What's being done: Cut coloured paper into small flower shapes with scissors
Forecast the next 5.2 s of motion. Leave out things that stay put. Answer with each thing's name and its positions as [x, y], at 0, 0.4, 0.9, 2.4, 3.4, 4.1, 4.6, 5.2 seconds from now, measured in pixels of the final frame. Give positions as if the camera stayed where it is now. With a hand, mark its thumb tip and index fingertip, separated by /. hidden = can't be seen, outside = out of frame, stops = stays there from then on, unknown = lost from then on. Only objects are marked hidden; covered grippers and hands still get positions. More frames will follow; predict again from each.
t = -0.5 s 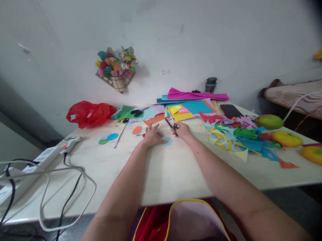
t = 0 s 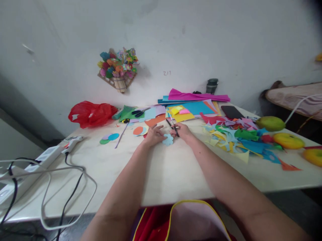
light blue paper flower: [168, 139] [167, 134] [166, 131] [165, 130] [163, 126] stops
left hand: [166, 138]/[162, 137] [165, 129]/[161, 133] [167, 132]/[163, 134] [158, 121]/[160, 131] [164, 127]/[160, 130] stops
right hand: [169, 131]/[172, 127] [168, 130]/[172, 126] [169, 130]/[172, 125] [167, 128]/[170, 122] [170, 129]/[173, 127] [173, 131]/[175, 128] [173, 133]/[175, 129] [176, 134]/[174, 131]

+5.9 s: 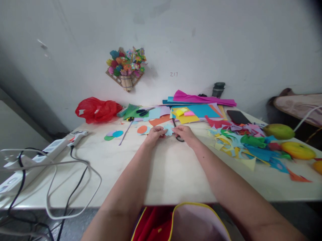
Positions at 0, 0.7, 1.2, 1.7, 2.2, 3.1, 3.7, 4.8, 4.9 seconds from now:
light blue paper flower: [169, 130] [149, 119] [138, 122] [133, 124] [134, 125] [147, 126] [156, 126] [158, 128] [158, 128]
orange paper circle: [142, 130] [142, 130] [142, 130] [142, 130] [136, 130] [145, 124] [153, 128] [155, 130] [155, 130]
left hand: [169, 130]/[164, 132] [152, 117]/[147, 120] [140, 121]/[139, 123] [133, 124]/[132, 125] [134, 125]/[131, 128] unknown
right hand: [170, 128]/[173, 132] [169, 134]/[170, 136] [163, 132]/[162, 133] [158, 126]/[154, 123] [144, 130]/[145, 123] [151, 121]/[152, 123] [159, 125]/[160, 127] [157, 127]/[162, 130] [157, 127]/[162, 130]

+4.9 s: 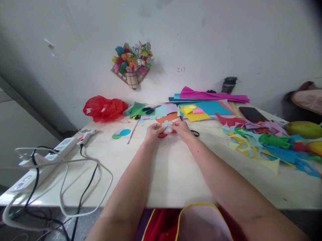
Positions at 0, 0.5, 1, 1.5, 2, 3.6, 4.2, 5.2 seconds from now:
black-handled scissors: [193, 133] [193, 133] [193, 133] [193, 133] [193, 133] [186, 133] [186, 130] [181, 130]
orange paper circle: [168, 129] [168, 128] [168, 127] [169, 129] [169, 128] [165, 126] [165, 125] [163, 124]
left hand: [168, 126]/[161, 128] [169, 127]/[166, 127] [168, 128]/[166, 129] [170, 129]/[168, 131] [170, 127]/[169, 130] [168, 126]/[167, 129] [168, 125]/[166, 126] [166, 123]/[164, 124]
right hand: [166, 125]/[171, 128] [166, 124]/[172, 128] [171, 116]/[171, 125] [166, 127]/[173, 129] [166, 125]/[172, 128] [192, 132]/[190, 129] [192, 132]/[188, 130] [175, 131]/[179, 134]

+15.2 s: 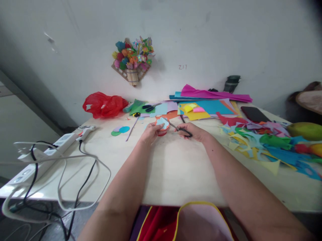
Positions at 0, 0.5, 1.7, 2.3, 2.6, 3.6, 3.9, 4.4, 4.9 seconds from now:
black-handled scissors: [180, 129] [181, 129] [180, 130] [180, 128] [179, 127] [175, 125] stops
right hand: [175, 133]/[173, 132] [176, 134]/[175, 132] [176, 134]/[175, 132] [176, 131]/[174, 129] [175, 130]/[173, 129] [170, 128]/[173, 129] [167, 128]/[172, 129] stops

